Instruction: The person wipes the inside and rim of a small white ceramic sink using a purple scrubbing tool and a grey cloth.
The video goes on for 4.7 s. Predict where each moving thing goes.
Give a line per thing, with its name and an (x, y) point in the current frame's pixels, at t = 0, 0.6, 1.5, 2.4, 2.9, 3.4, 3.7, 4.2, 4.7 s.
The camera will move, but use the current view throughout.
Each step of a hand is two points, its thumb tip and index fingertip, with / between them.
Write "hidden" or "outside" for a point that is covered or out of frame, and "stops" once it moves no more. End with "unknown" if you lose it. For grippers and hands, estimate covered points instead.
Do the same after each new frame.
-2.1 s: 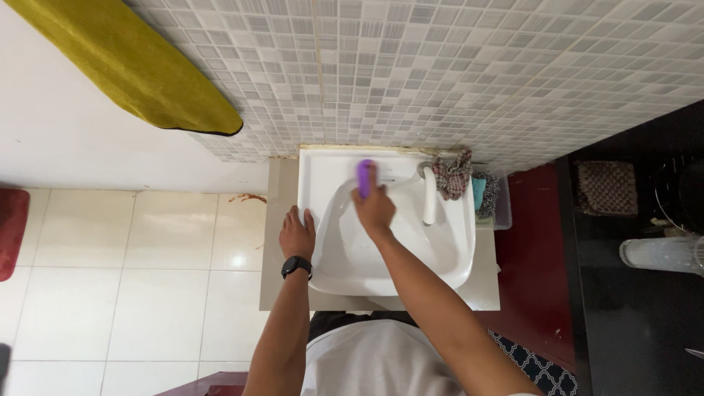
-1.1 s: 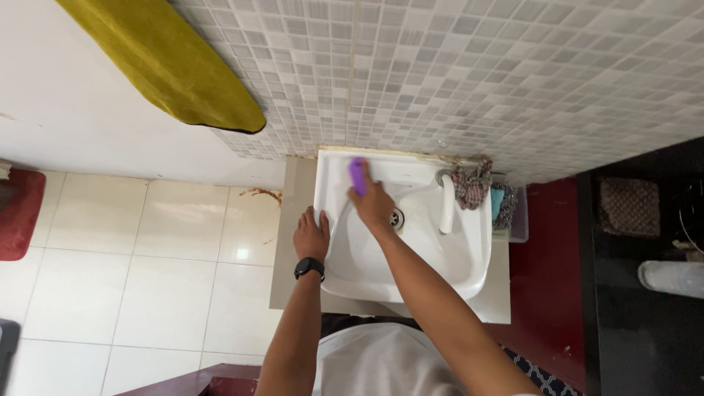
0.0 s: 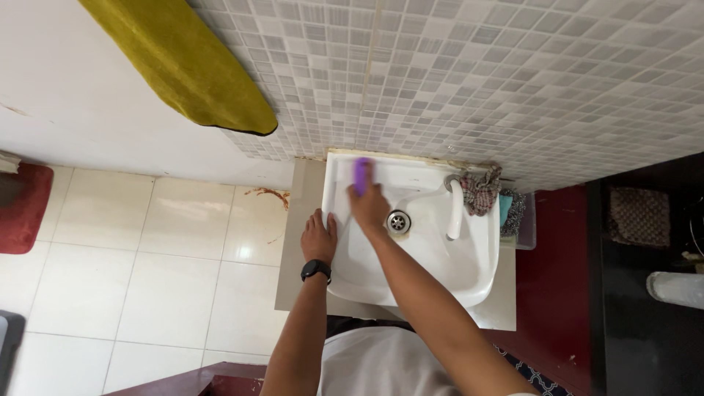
purple scrub brush: (362, 177) (418, 186) (402, 189) (346, 177) (335, 213) (353, 181) (347, 242) (346, 205) (373, 191)
right hand: (350, 187)/(371, 160) (403, 193)/(433, 175) (385, 196)/(417, 177) (342, 190)/(355, 158) (334, 225)/(346, 191) (352, 195)/(355, 161) (352, 256)/(342, 223) (347, 220)/(350, 186) (369, 206)/(385, 176)

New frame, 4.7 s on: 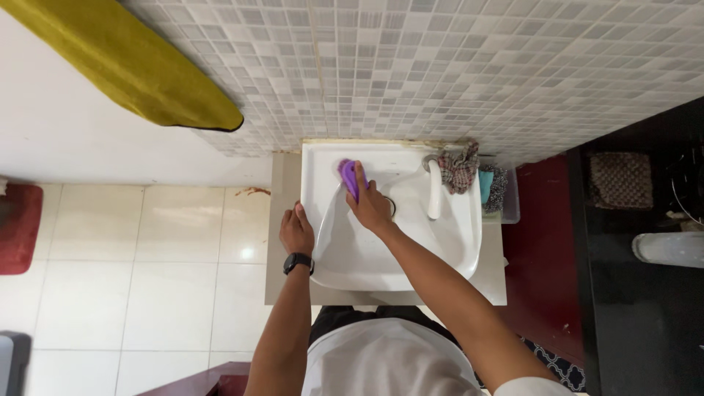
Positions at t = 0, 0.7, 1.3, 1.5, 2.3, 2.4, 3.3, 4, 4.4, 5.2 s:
purple scrub brush: (351, 180) (398, 245) (362, 261) (425, 229) (413, 218) (382, 233) (346, 271) (369, 266) (419, 239) (394, 231)
right hand: (348, 196)/(361, 164) (394, 253)/(396, 234) (357, 263)/(357, 248) (416, 243)/(420, 223) (407, 236)/(413, 211) (383, 249)/(386, 222) (345, 276)/(340, 255) (370, 270)/(366, 251) (419, 252)/(426, 226) (405, 241)/(404, 219)

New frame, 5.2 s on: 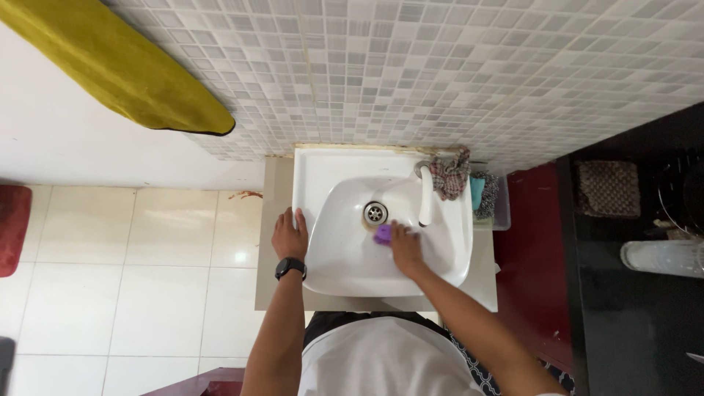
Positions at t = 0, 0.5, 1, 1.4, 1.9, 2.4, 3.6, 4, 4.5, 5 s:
purple scrub brush: (385, 234) (384, 232) (336, 243) (389, 212) (378, 223) (343, 223) (358, 213) (388, 218) (336, 236) (375, 225)
right hand: (397, 245)/(395, 222) (397, 237)/(384, 218) (351, 254)/(335, 232) (389, 227)/(392, 200) (388, 238)/(378, 212) (346, 237)/(348, 210) (358, 228)/(367, 202) (396, 228)/(388, 205) (345, 253)/(341, 222) (371, 241)/(377, 216)

